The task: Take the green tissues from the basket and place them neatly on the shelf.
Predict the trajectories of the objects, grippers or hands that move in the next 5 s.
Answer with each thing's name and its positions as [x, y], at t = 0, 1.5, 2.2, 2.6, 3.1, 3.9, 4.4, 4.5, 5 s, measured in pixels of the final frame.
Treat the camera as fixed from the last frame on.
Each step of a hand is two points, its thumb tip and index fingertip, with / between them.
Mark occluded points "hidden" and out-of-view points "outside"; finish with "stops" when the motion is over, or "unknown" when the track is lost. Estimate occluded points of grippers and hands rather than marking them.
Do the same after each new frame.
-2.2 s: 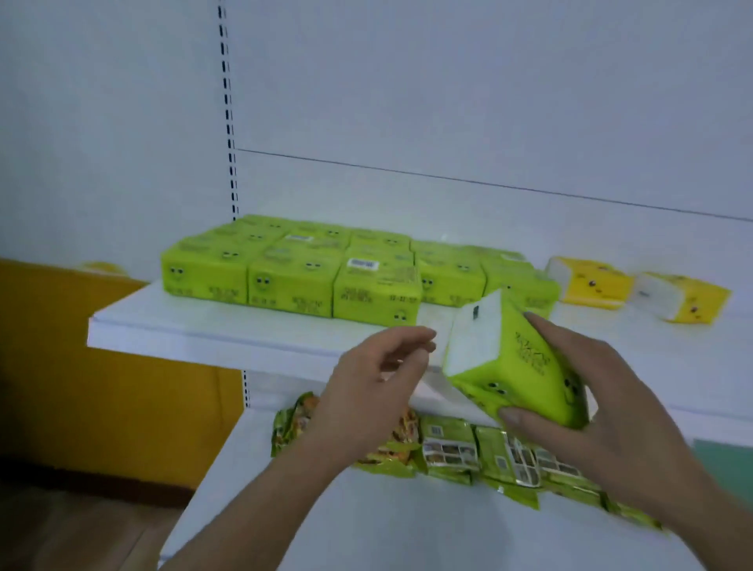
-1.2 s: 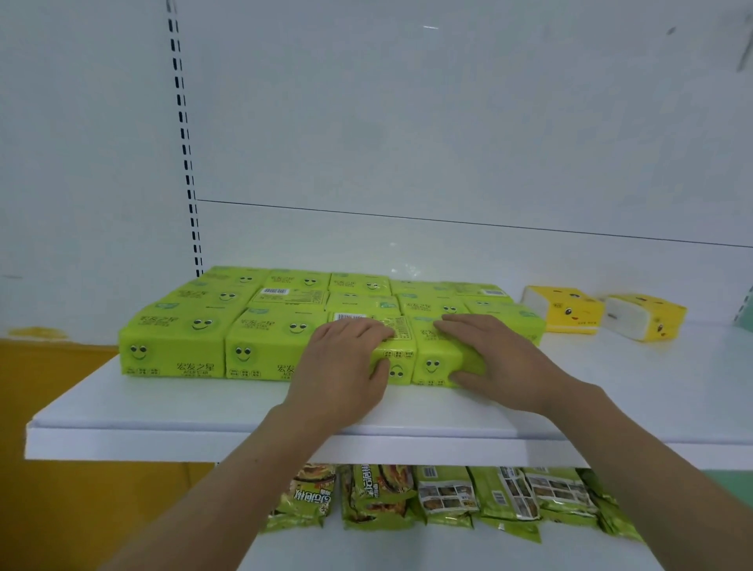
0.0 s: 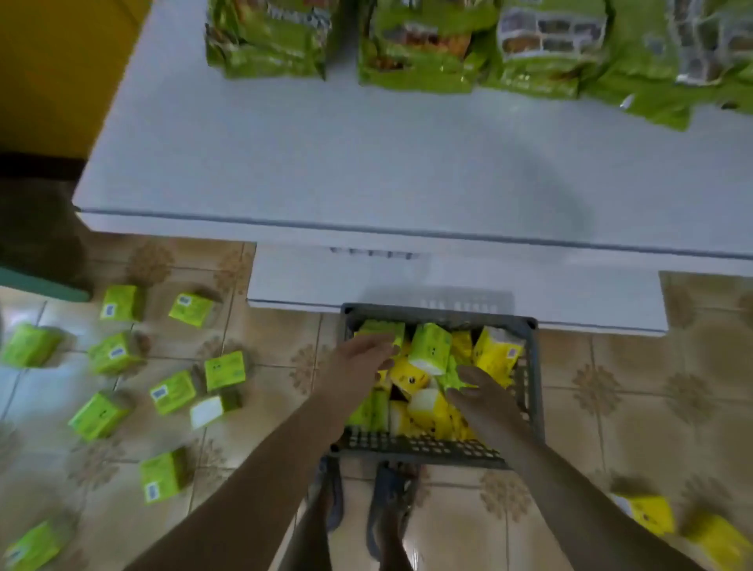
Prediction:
green tissue pack: [431, 348] [447, 363] hidden hidden hidden hidden hidden hidden hidden
left hand: [389, 344]/[400, 340] [420, 355]/[430, 352] unknown
right hand: [446, 388]/[455, 366] [436, 375]/[450, 349] unknown

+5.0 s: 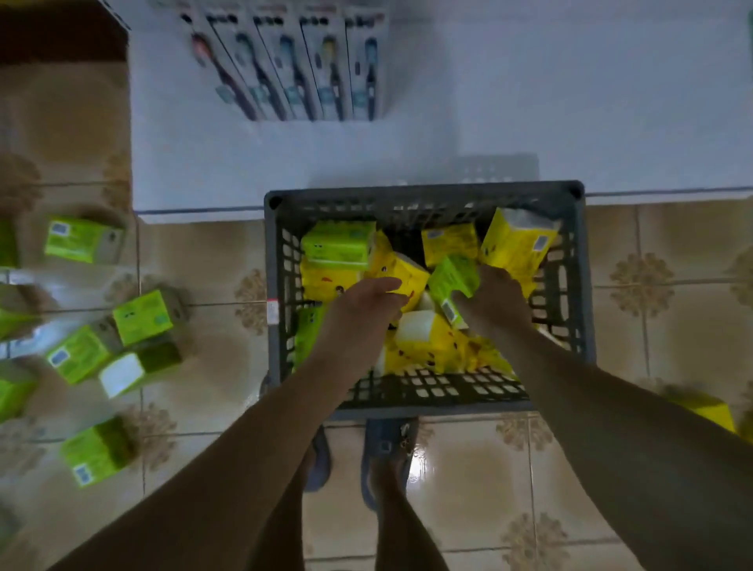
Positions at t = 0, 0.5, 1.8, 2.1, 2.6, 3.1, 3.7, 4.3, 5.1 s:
left hand: [409, 295]/[407, 281] [372, 324]/[377, 308] unknown

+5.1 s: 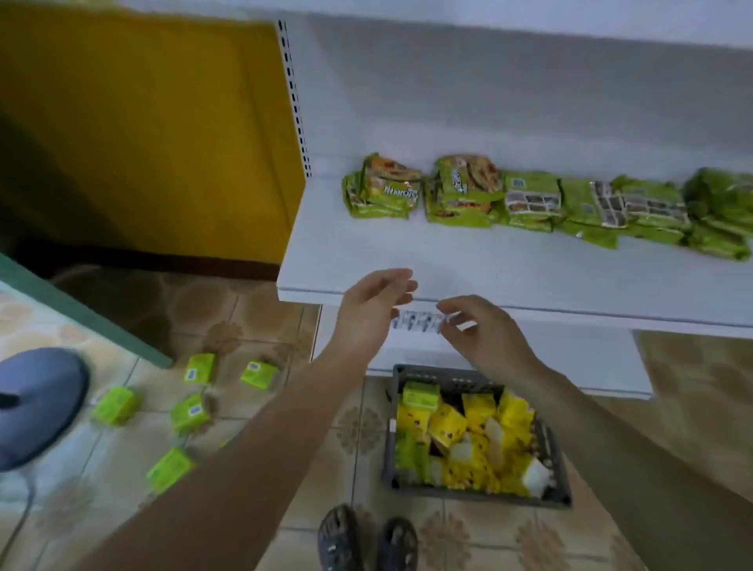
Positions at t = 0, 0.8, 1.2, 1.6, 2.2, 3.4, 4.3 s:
green tissue pack: [420, 396] [420, 396] [417, 394] [434, 405] [660, 255] outside outside
left hand: [401, 279]/[411, 273] [408, 413]/[414, 413] [402, 420]/[410, 416] [410, 409]/[419, 407] [458, 213]/[484, 204] outside outside
right hand: [440, 323]/[436, 307] [420, 417]/[417, 391] [431, 405]/[422, 390] [441, 423]/[447, 393] [620, 295]/[682, 203] outside outside

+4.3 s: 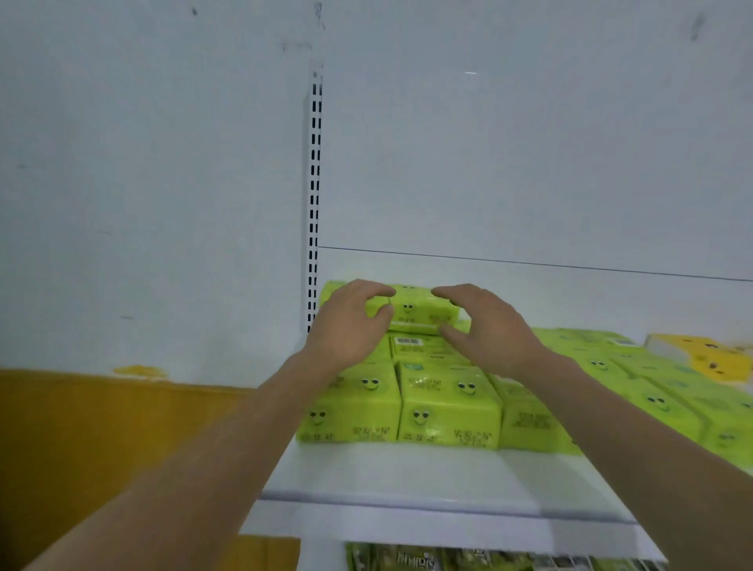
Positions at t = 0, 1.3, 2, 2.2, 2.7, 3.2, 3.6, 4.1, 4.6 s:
green tissue pack: outside outside outside outside outside outside outside [513, 293] [479, 311]
left hand: [390, 301]/[397, 288] outside outside outside outside outside [569, 434]/[587, 413] [456, 302]/[455, 278] [437, 313]/[445, 291]
right hand: [439, 324]/[432, 284] outside outside outside outside outside outside/[709, 425] [513, 306]/[512, 266] [479, 328]/[467, 286]

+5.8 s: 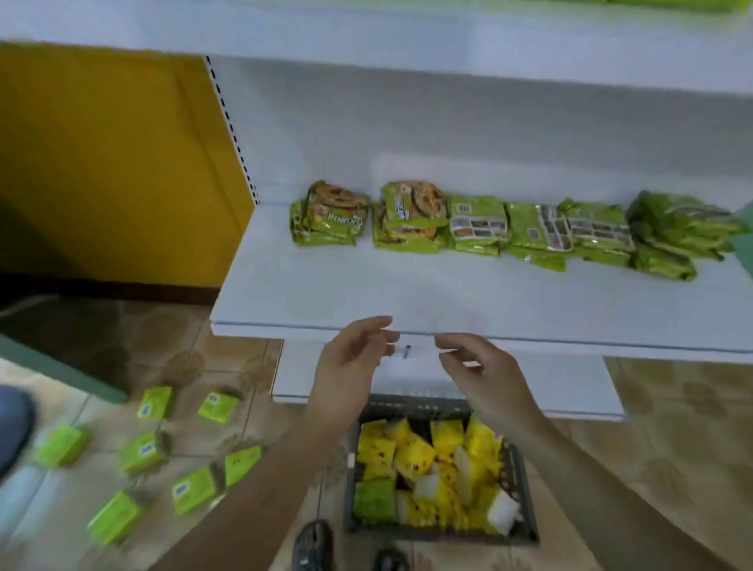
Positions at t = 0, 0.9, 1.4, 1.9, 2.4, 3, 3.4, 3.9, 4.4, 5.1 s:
green tissue pack: [375, 499] [373, 500] [376, 491] [422, 450] [594, 288] outside outside outside outside outside
left hand: [380, 335]/[393, 322] [369, 469]/[375, 460] [367, 471]/[372, 464] [401, 418]/[410, 413] [468, 226]/[493, 212] outside outside outside outside outside
right hand: [442, 353]/[431, 339] [376, 507]/[370, 475] [381, 506]/[375, 472] [420, 458]/[437, 425] [624, 335]/[660, 237] unknown

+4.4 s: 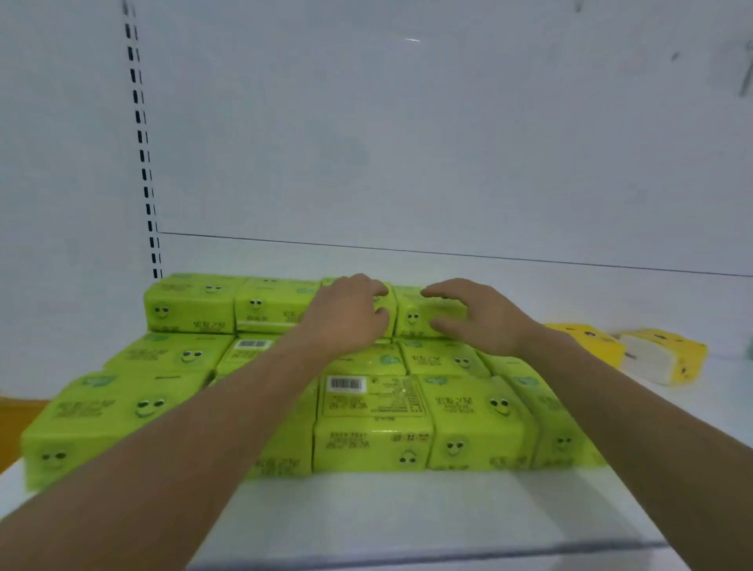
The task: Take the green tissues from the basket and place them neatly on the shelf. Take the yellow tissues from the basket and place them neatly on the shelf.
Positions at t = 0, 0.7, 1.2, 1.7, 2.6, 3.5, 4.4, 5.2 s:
yellow tissue pack: outside outside outside outside outside outside outside [681, 352]
yellow tissue pack: [588, 345] [588, 345] [588, 345] [588, 345] [588, 345] [588, 345] [612, 351] [597, 351]
left hand: [387, 304]/[388, 283] outside outside outside outside outside [673, 367]/[653, 344] [637, 361]/[621, 334]
right hand: [429, 317]/[422, 288] outside outside outside outside outside outside [719, 359]/[696, 332]

